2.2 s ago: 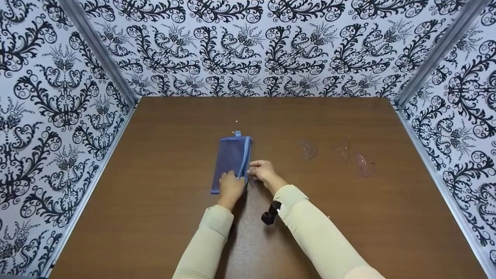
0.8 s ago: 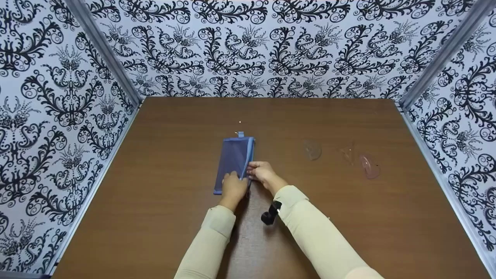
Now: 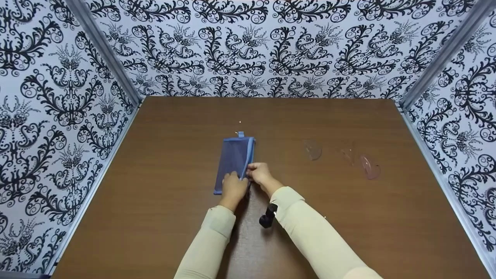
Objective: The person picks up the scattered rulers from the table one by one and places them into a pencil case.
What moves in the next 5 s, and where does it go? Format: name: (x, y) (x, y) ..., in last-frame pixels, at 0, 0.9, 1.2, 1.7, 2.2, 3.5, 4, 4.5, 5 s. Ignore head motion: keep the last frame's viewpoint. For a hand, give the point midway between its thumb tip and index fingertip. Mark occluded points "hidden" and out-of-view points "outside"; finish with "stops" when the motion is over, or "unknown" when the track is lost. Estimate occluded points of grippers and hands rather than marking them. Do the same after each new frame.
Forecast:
right hand: (247, 173) (249, 172) (253, 170) (258, 166) (262, 162) (280, 156) (289, 151) (299, 147) (307, 147)

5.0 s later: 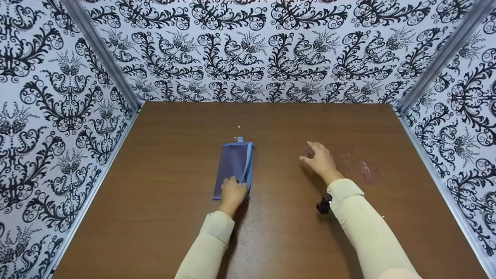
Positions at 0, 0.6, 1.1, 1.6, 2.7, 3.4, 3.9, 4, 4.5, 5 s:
right hand: (306, 152) (313, 152) (313, 153) (313, 153) (315, 153) (314, 153) (315, 155) stops

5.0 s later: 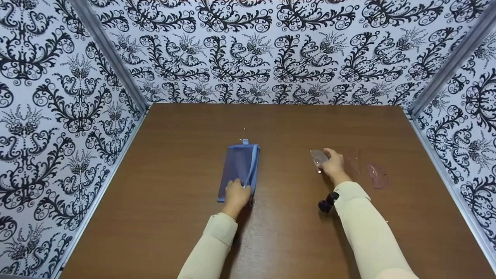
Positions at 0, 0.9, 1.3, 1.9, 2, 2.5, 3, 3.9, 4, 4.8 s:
clear protractor: (319, 157) (321, 159) (321, 160) (319, 157) (318, 157) (312, 158) (303, 160) (288, 163) (287, 163) (274, 167)
right hand: (323, 159) (327, 158) (326, 158) (325, 156) (324, 156) (318, 158) (309, 160) (295, 163) (293, 163) (280, 167)

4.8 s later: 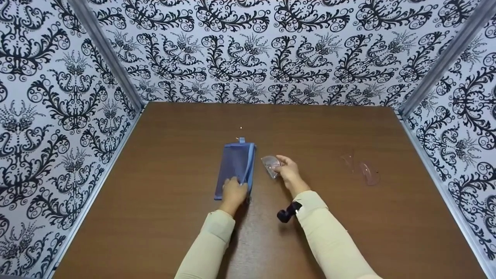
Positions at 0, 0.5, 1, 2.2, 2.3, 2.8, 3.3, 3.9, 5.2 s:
clear protractor: (270, 165) (263, 168) (258, 171) (251, 172) (251, 172) hidden hidden hidden hidden
right hand: (276, 165) (268, 167) (262, 169) (251, 171) (251, 171) (251, 171) (252, 171) (248, 173) unknown

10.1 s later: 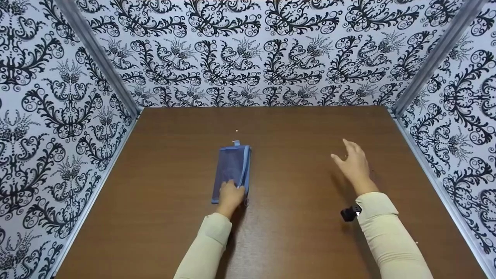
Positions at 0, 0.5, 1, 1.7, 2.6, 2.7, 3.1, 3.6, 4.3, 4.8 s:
right hand: (339, 149) (347, 151) (357, 155) (365, 161) (372, 167) (372, 168) (372, 170) (371, 169) (373, 170) (374, 172)

